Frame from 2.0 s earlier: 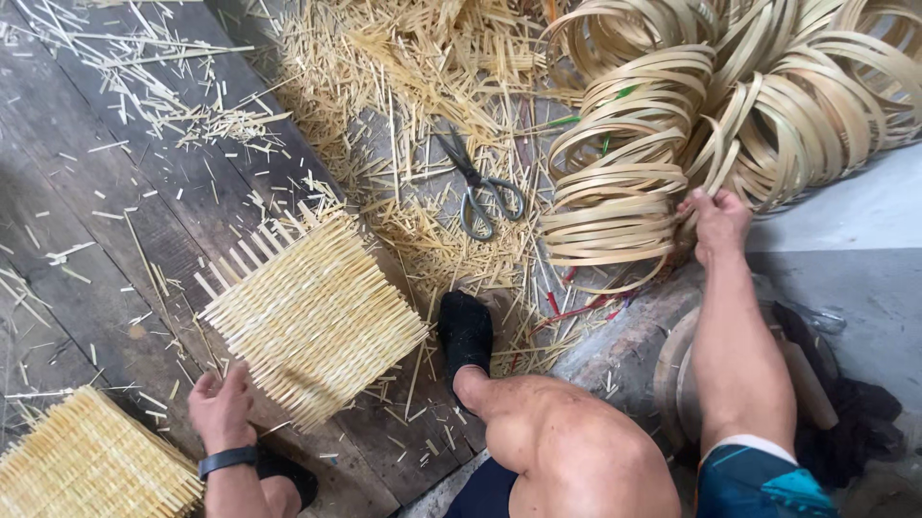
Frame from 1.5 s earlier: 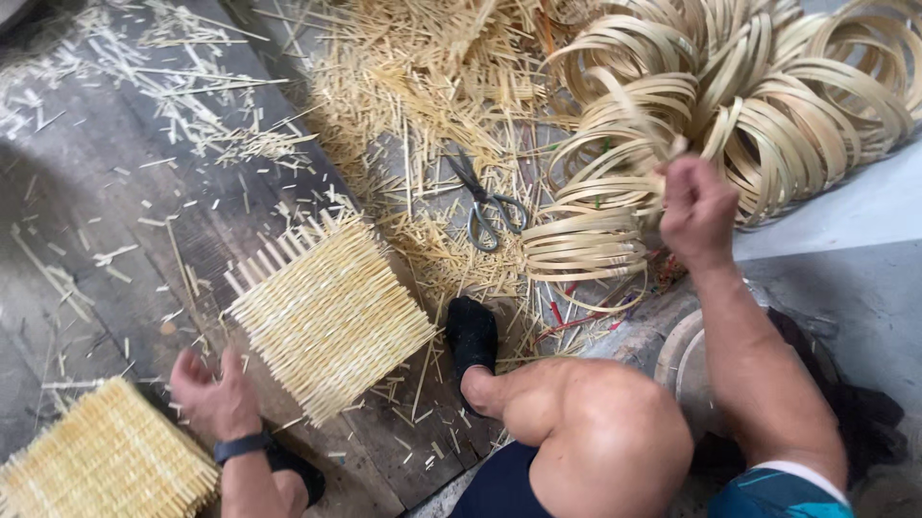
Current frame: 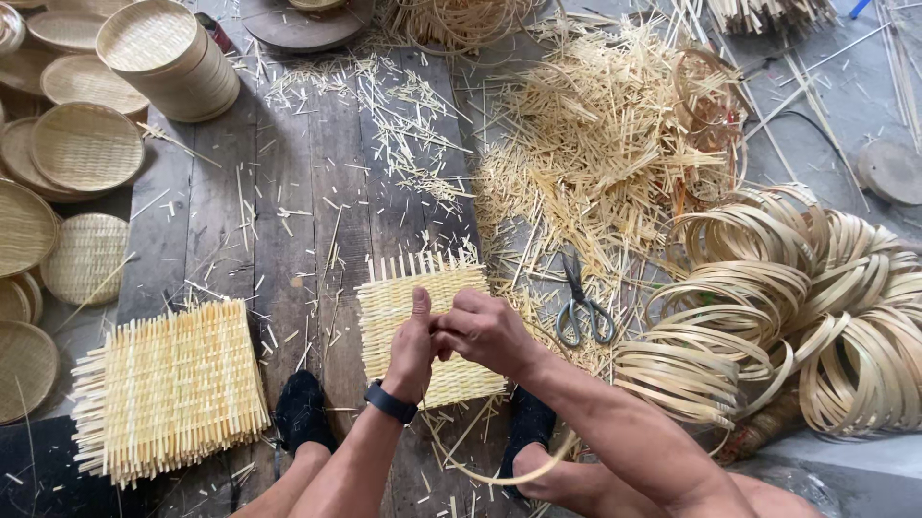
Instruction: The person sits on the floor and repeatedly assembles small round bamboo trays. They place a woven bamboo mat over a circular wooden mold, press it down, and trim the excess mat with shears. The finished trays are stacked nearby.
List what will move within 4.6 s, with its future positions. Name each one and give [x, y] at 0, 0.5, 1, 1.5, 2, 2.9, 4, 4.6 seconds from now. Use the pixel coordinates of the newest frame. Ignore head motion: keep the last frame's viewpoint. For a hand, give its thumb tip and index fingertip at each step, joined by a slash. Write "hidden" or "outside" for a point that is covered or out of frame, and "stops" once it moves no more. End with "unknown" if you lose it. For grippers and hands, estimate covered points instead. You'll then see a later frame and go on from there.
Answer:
woven bamboo mat: [425, 334] [425, 334] [425, 334] [425, 334] [425, 334] [425, 334] [429, 344] [433, 356]
bamboo rim hoop: [497, 417] [447, 309] [448, 326] [430, 330] [427, 343] [433, 348] [434, 351] [432, 362]
left hand: [420, 292]/[446, 336] [355, 272]/[372, 288] [374, 286]/[372, 315] [378, 332]/[370, 332] [376, 358]/[369, 350] [380, 353]/[371, 351] [419, 300]/[418, 302] [422, 301]/[417, 306]
right hand: [434, 334]/[441, 327] [523, 247]/[503, 276] [506, 261]/[520, 293] [482, 320]/[484, 317] [476, 329]/[479, 324] [481, 330]/[486, 326] [432, 302]/[432, 301] [449, 300]/[452, 313]

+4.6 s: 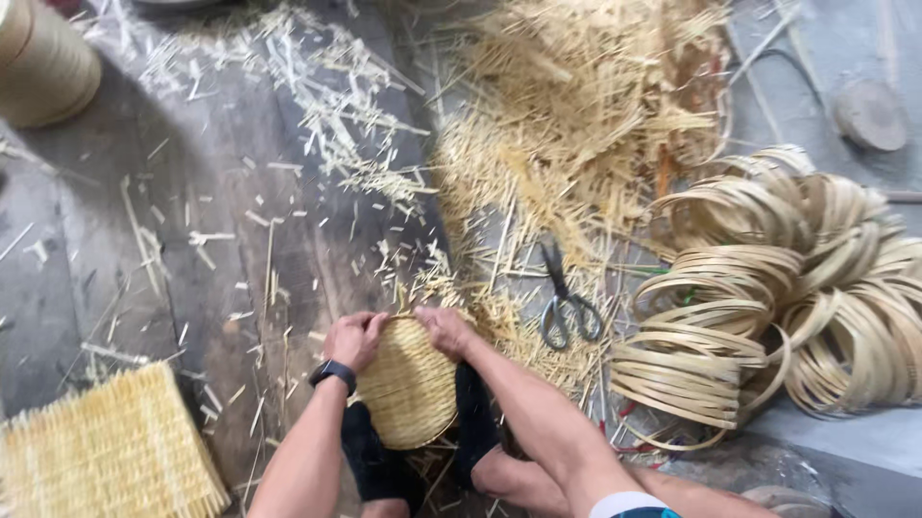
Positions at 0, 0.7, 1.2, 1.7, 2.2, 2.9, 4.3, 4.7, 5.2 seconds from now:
woven bamboo mat: [405, 381] [404, 385] [404, 389] [401, 386] [406, 384] [419, 350] [407, 350] [427, 336] [442, 361]
bamboo rim hoop: [405, 380] [404, 381] [402, 384] [401, 382] [405, 377] [416, 344] [412, 353] [420, 347] [429, 366]
round wooden mold with handle: hidden hidden hidden hidden hidden [543, 431] [413, 355] [426, 344] [431, 364]
metal shears: [563, 298] [563, 298] [563, 298] [563, 298] [563, 298] [563, 298] [563, 298] [556, 301] [517, 358]
left hand: [384, 314]/[380, 317] [385, 313]/[377, 319] [348, 365]/[337, 360] [346, 351]/[343, 358] [340, 363]/[341, 372] [403, 335]/[382, 312] [379, 376]/[365, 362] [442, 377]/[394, 332] [427, 386]/[405, 335]
right hand: [415, 308]/[419, 320] [404, 306]/[414, 327] [352, 345]/[374, 329] [343, 340]/[380, 335] [334, 368]/[364, 350] [526, 309]/[535, 297] [423, 372]/[424, 317] [549, 333]/[563, 317] [520, 374]/[532, 357]

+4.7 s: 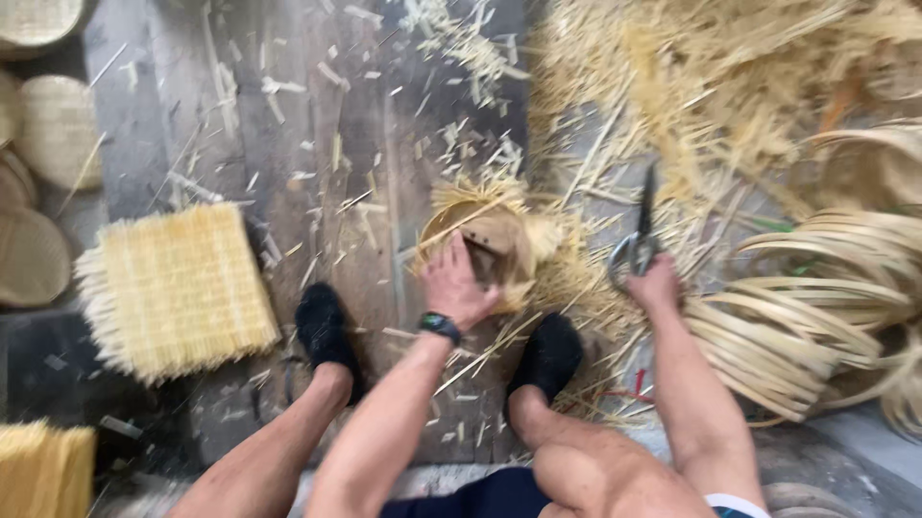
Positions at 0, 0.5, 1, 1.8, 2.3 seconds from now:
woven bamboo mat: [487, 242] [494, 269] [490, 271] [490, 289] [480, 277]
bamboo rim hoop: [477, 252] [482, 273] [480, 274] stops
round wooden mold with handle: [484, 250] [485, 272] [481, 268] [487, 279] [487, 273]
metal shears: [641, 237] [568, 282] [550, 257] [543, 252] [544, 253]
left hand: [493, 288]/[453, 229] [476, 292]/[464, 235] [504, 283]/[436, 238] [493, 309]/[476, 231] [510, 291]/[452, 242]
right hand: [622, 271]/[643, 257] [577, 305]/[595, 291] [582, 280]/[592, 272] [570, 276]/[588, 257] [562, 274]/[581, 254]

